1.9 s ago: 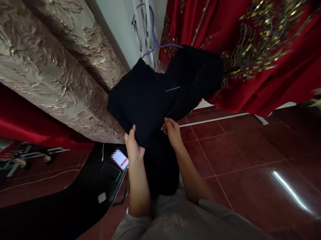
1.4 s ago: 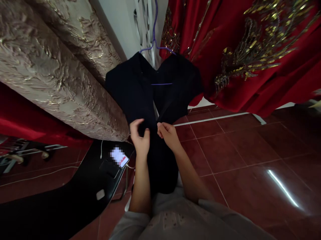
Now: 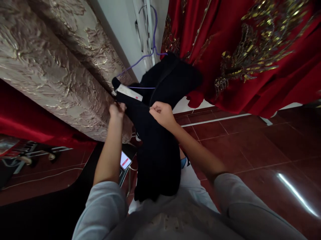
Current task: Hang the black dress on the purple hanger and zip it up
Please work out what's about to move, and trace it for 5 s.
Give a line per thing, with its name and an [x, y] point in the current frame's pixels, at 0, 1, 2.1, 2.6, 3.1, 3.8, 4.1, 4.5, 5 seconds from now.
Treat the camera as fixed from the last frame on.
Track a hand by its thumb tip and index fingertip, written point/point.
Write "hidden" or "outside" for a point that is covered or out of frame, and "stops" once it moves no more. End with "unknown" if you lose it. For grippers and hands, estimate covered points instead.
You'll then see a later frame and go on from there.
black dress: [158, 130] [158, 148] [157, 136] [166, 120] [163, 118] [158, 145] [155, 148] [155, 118] [157, 114]
purple hanger: [152, 59] [152, 59] [159, 60] [151, 52] [155, 56] [139, 106] [119, 114] [132, 43] [134, 35]
right hand: [153, 109]/[156, 114] [159, 112]/[166, 111] [171, 92]/[172, 96] unknown

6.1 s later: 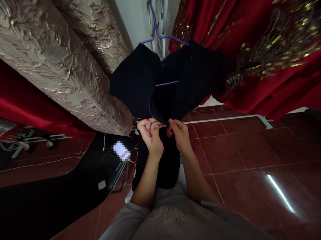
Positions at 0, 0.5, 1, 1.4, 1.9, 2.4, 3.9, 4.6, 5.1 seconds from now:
black dress: [161, 113] [160, 112] [163, 115] [162, 115] [162, 116] [161, 121] [156, 135] [159, 115] [162, 114]
purple hanger: [160, 44] [160, 44] [160, 44] [160, 44] [160, 44] [160, 44] [160, 44] [154, 37] [155, 36]
left hand: [158, 124]/[152, 124] [161, 124]/[162, 125] [161, 70]/[162, 66] [166, 77]/[163, 81] [167, 78]/[160, 79] [114, 70]/[119, 82] unknown
right hand: [169, 119]/[171, 130] [165, 90]/[162, 100] [169, 61]/[167, 76] [168, 79]/[164, 89] [164, 74]/[166, 88] [157, 104]/[164, 111] [163, 81]/[161, 81] [222, 64]/[222, 51] unknown

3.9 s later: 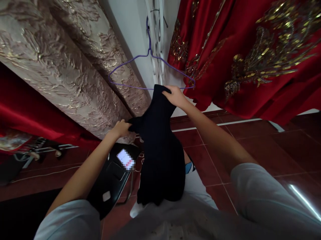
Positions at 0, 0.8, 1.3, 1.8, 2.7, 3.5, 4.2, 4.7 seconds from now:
black dress: [160, 143] [161, 124] [164, 122] [171, 116] [165, 141] [164, 124] [163, 119] [167, 122]
purple hanger: [150, 63] [152, 60] [153, 59] [155, 51] [126, 78] [185, 45] [172, 36] [166, 57]
right hand: [163, 92]/[162, 92] [216, 75]/[215, 65] unknown

